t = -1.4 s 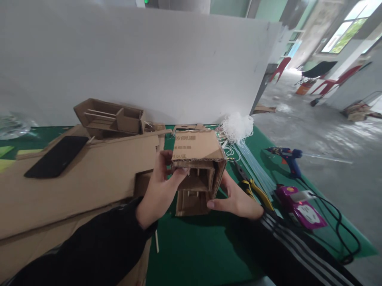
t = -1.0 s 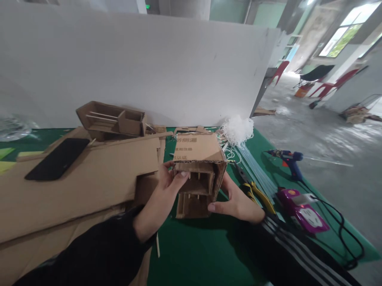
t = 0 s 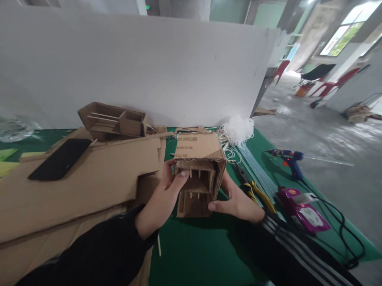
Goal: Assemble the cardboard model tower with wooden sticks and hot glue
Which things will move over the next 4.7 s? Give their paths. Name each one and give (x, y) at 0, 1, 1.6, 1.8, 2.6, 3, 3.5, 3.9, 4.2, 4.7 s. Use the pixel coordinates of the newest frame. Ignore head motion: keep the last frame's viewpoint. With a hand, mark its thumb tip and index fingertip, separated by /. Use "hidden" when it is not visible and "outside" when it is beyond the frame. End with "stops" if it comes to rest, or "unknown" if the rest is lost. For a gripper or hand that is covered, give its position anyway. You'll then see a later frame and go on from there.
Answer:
left hand: (185, 168)/(183, 163) (198, 184)/(185, 173) (198, 185)/(197, 181) (196, 185)/(196, 179) (198, 186)/(196, 183) (198, 186)/(197, 182) (198, 186)/(198, 180) (199, 186)/(199, 183) (200, 184)/(202, 182) (201, 186)/(202, 178)
right hand: (208, 207)/(207, 163) (210, 201)/(212, 159) (209, 202)/(211, 159) (210, 201)/(211, 159) (209, 201)/(212, 159) (209, 201)/(212, 158) (220, 195)/(219, 153) (206, 153)/(198, 136) (203, 163)/(193, 148) (200, 161)/(194, 158)

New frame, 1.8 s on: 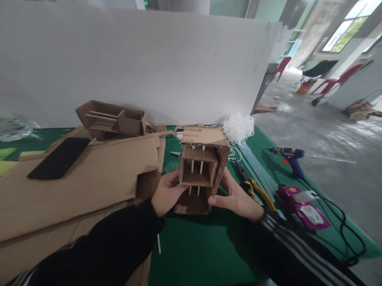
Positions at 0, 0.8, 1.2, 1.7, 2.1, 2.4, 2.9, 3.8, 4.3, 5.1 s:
left hand: (195, 183)/(195, 178) (197, 185)/(195, 182) (197, 184)/(196, 180) (197, 184)/(197, 179) (198, 184)/(198, 182) (199, 183)/(201, 181) (200, 185)/(202, 177) (200, 185)/(203, 182) (198, 182)/(204, 179) unknown
right hand: (209, 199)/(210, 157) (208, 200)/(211, 157) (208, 200)/(211, 157) (219, 193)/(218, 151) (204, 151)/(196, 133) (202, 161)/(191, 146) (198, 159)/(192, 156) (190, 147)/(198, 159) (196, 149)/(211, 162) (187, 150)/(198, 161)

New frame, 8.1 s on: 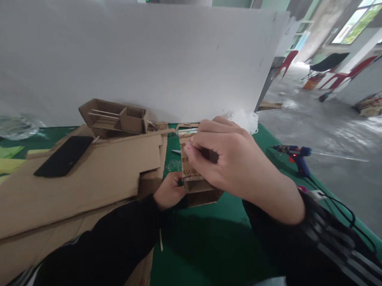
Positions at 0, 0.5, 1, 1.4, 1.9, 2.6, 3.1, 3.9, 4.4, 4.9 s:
left hand: (202, 185)/(206, 185) (203, 187)/(206, 182) (181, 178)/(180, 179) (196, 196)/(187, 157) (196, 195)/(187, 161) (196, 195)/(188, 163) (195, 192)/(190, 164) (194, 186)/(184, 160) (191, 164)/(188, 143) unknown
right hand: (194, 148)/(203, 164) (195, 148)/(207, 164) (195, 146)/(207, 163) (195, 146)/(205, 164) (195, 146)/(201, 163) (195, 146)/(202, 162) (194, 145)/(202, 161) (177, 163)/(197, 159) (193, 171)/(187, 150) (216, 161)/(191, 149)

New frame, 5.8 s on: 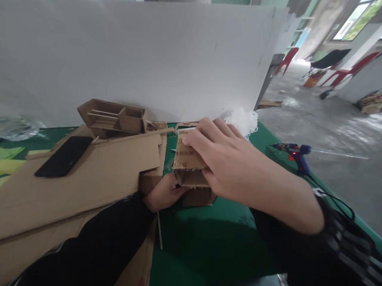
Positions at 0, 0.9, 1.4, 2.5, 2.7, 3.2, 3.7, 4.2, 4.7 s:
left hand: (195, 185)/(201, 177) (194, 184)/(203, 177) (196, 188)/(203, 183) (186, 195)/(182, 163) (191, 201)/(186, 169) (191, 198)/(192, 175) (190, 193)/(189, 177) unknown
right hand: (215, 160)/(187, 149) (211, 165)/(185, 156) (208, 167)/(180, 157) (186, 176)/(182, 155) stops

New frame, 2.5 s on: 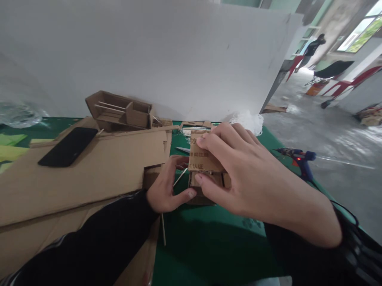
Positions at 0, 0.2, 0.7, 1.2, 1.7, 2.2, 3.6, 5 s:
left hand: (195, 192)/(191, 161) (199, 199)/(194, 167) (197, 197)/(198, 174) (196, 191)/(195, 175) unknown

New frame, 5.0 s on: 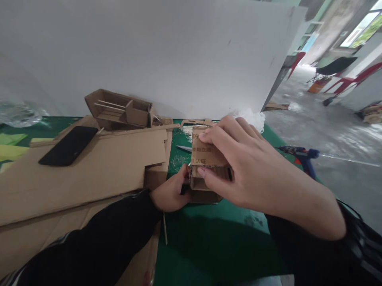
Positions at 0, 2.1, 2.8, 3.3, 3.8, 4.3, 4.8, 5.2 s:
left hand: (195, 193)/(205, 177) (201, 188)/(215, 177) (193, 179)/(198, 179) (191, 174)/(193, 177) (198, 189)/(206, 181) (198, 192)/(208, 178) (201, 195)/(209, 175) (195, 191)/(207, 170)
right hand: (206, 166)/(201, 148) (206, 165)/(201, 146) (206, 164)/(201, 146) (217, 162)/(202, 144) (218, 159)/(204, 145) (209, 166)/(202, 145) (206, 165)/(202, 145) (205, 166)/(201, 146)

